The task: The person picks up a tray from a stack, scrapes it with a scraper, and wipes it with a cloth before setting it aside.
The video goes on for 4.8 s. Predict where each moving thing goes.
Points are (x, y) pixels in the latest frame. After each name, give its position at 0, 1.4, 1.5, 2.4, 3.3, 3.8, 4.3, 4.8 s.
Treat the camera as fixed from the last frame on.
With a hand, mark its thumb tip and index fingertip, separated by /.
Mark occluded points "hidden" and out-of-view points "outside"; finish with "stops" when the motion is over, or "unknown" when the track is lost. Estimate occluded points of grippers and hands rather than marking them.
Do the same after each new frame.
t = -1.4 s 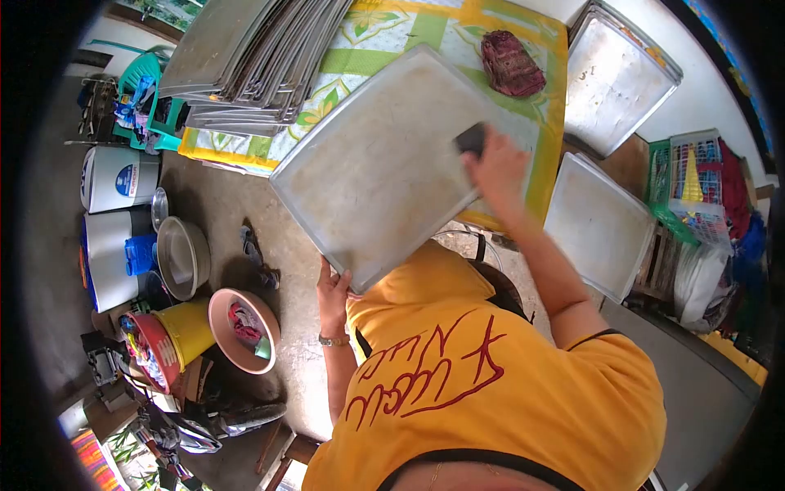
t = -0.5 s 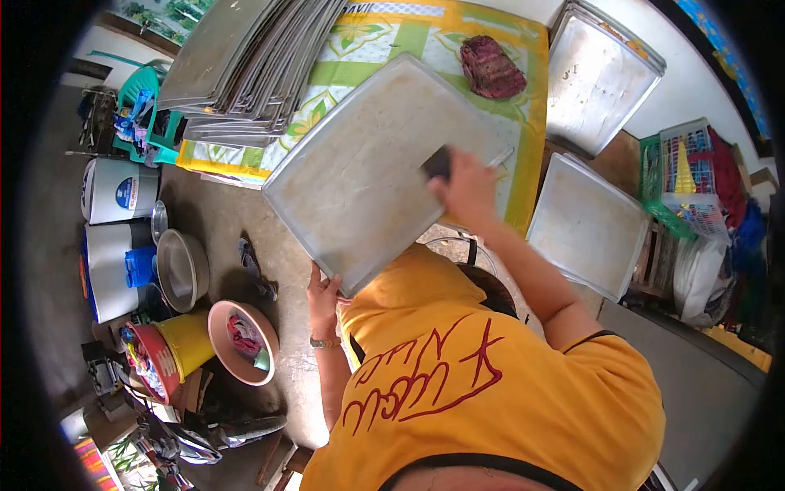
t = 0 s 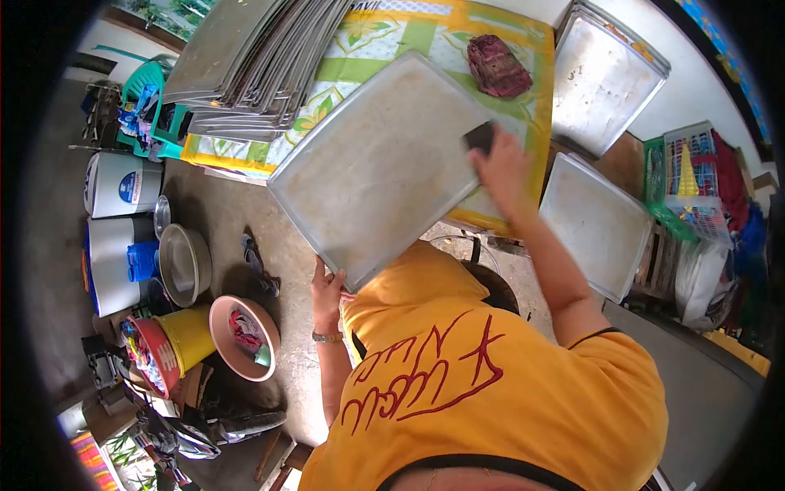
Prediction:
small dark square scraper: (481, 137) (454, 104) (389, 159) (320, 172) (338, 229) (489, 127) (486, 126) (470, 131)
left hand: (342, 272)/(321, 255) (341, 272)/(319, 254) (341, 271)/(318, 252) (316, 267)/(337, 260) (301, 254)/(331, 245) (340, 263)/(337, 248) stops
right hand: (473, 152)/(498, 127) (441, 121)/(459, 98) (390, 179)/(402, 146) (327, 187)/(319, 156) (357, 246)/(327, 221) (488, 144)/(497, 110) (478, 143)/(500, 114) (460, 145)/(487, 113)

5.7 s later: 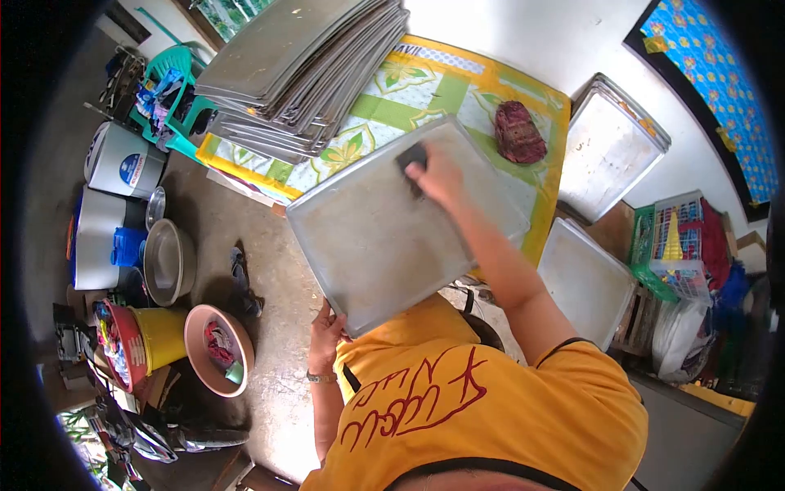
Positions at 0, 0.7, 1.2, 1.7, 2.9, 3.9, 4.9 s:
small dark square scraper: (413, 158) (452, 99) stops
maroon cloth: (519, 133) (516, 125) (499, 172) (364, 179) (462, 150) (346, 226) (462, 255)
left hand: (344, 316)/(333, 296) (344, 318)/(328, 291) (342, 307)/(320, 283) (343, 304)/(319, 279) (332, 277)/(323, 268) (332, 277)/(333, 279) (329, 278)/(335, 290)
right hand: (410, 168)/(425, 145) (499, 130)/(520, 116) (464, 174)/(477, 149) (328, 198)/(328, 187) (443, 159)/(453, 135) (331, 245)/(322, 231) (442, 265)/(462, 239)

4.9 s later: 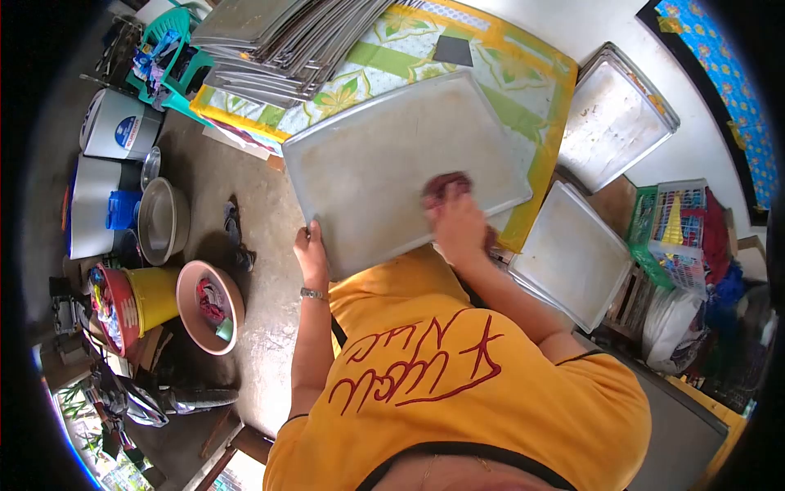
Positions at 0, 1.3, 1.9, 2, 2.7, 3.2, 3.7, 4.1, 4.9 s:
rectangular metal baking tray: (402, 172) (366, 170) (386, 167) (382, 164) (391, 168) (397, 162) (385, 172) (381, 134) (339, 64)
maroon cloth: (454, 203) (322, 125) (323, 169) (266, 214) (340, 126) (301, 144) (455, 79) (520, 109) (491, 120)
left hand: (314, 220)/(320, 234) (269, 260)/(283, 256) (276, 226)/(308, 217) (258, 232)/(289, 212) (322, 235)/(305, 214) (316, 221)/(319, 216) (298, 209)/(307, 213) (264, 197)/(277, 207) (203, 179)/(217, 175)
right hand: (432, 212)/(454, 186) (314, 115)/(315, 119) (308, 183)/(313, 181) (258, 224)/(256, 212) (322, 134)/(332, 129) (288, 156)/(285, 138) (442, 75)/(459, 64) (526, 86)/(533, 92) (510, 106)/(495, 99)

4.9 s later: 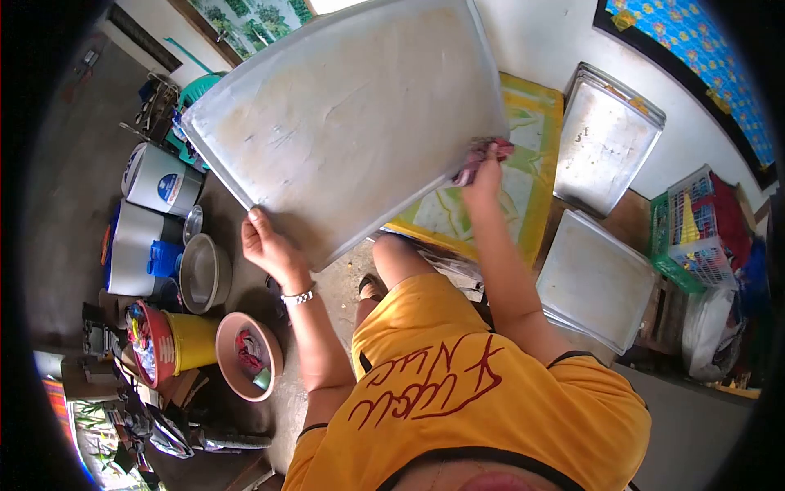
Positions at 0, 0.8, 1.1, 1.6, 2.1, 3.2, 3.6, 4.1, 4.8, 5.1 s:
rectangular metal baking tray: (350, 129) (321, 160) (329, 170) (322, 170) (334, 158) (325, 133) (327, 103) (328, 164) (342, 167) (350, 153)
maroon cloth: (481, 160) (415, 257) (485, 171) (434, 132) (199, 156) (460, 159) (347, 253) (470, 176) (420, 96) (270, 151)
left hand: (254, 211)/(264, 210) (245, 228)/(256, 236) (252, 242)/(260, 251) (236, 243)/(254, 241) (245, 237)/(262, 250) (230, 215)/(247, 230) (251, 191)/(269, 206) (242, 243)/(255, 247) (234, 223)/(263, 237) (244, 218)/(278, 217)
right hand: (495, 144)/(481, 141) (395, 252)/(390, 242) (486, 151)/(488, 145) (426, 127)/(443, 116) (199, 185)/(184, 155) (474, 142)/(464, 140) (341, 228)/(344, 224) (478, 158)/(473, 156) (405, 104)/(416, 87) (266, 174)/(251, 151)

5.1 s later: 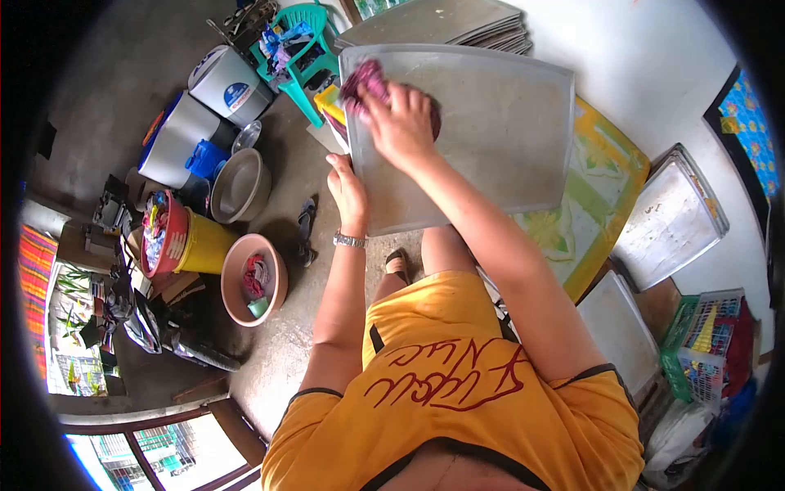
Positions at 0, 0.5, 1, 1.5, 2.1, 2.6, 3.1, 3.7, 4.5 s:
rectangular metal baking tray: (460, 135) (453, 134) (450, 140) (456, 144) (449, 213) (451, 209) (456, 209) (443, 208) (450, 175)
maroon cloth: (383, 98) (419, 230) (580, 181) (566, 177) (570, 174) (472, 207) (410, 218) (468, 136) (431, 78)
left hand: (328, 153)/(361, 166) (351, 156)/(363, 173) (333, 162)/(349, 182) (311, 157)/(323, 143) (347, 185)/(372, 184) (355, 192)/(369, 190) (335, 194)/(372, 192) (369, 208)/(367, 203) (369, 192)/(361, 184)
right hand: (369, 118)/(363, 90) (414, 249)/(404, 234) (581, 168)/(578, 167) (594, 150)/(583, 147) (567, 181)/(566, 161) (455, 223)/(455, 208) (393, 233)/(387, 209) (454, 136)/(458, 138) (404, 78)/(410, 79)

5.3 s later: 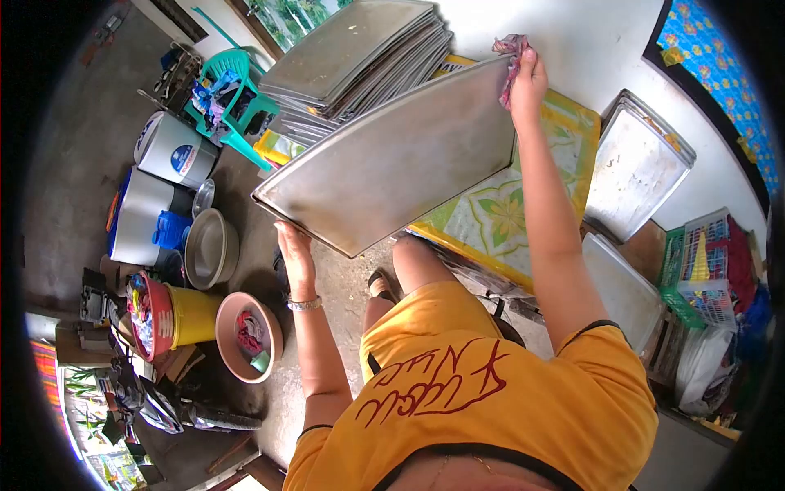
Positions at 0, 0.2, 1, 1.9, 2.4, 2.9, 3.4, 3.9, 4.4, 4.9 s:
rectangular metal baking tray: (399, 160) (400, 159) (419, 150) (420, 161) (393, 130) (387, 105) (396, 113) (406, 117) (398, 104) (391, 130)
maroon cloth: (512, 64) (518, 69) (520, 136) (527, 127) (510, 136) (406, 210) (387, 219) (312, 249) (316, 276) (533, 122)
left hand: (277, 220)/(283, 203) (253, 206)/(237, 190) (404, 113)/(367, 135) (405, 123)/(360, 139) (343, 73)/(293, 110) (282, 45)/(258, 90) (297, 64)/(275, 102) (320, 82)/(308, 121) (325, 83)/(313, 121) (366, 89)/(340, 118)
right hand: (528, 49)/(517, 51) (534, 58)/(523, 60) (525, 120)/(524, 115) (534, 109)/(535, 100) (532, 123)/(532, 120) (421, 187)/(415, 186) (394, 186)/(377, 181) (329, 214)/(309, 217) (318, 268)/(308, 271) (532, 111)/(540, 100)

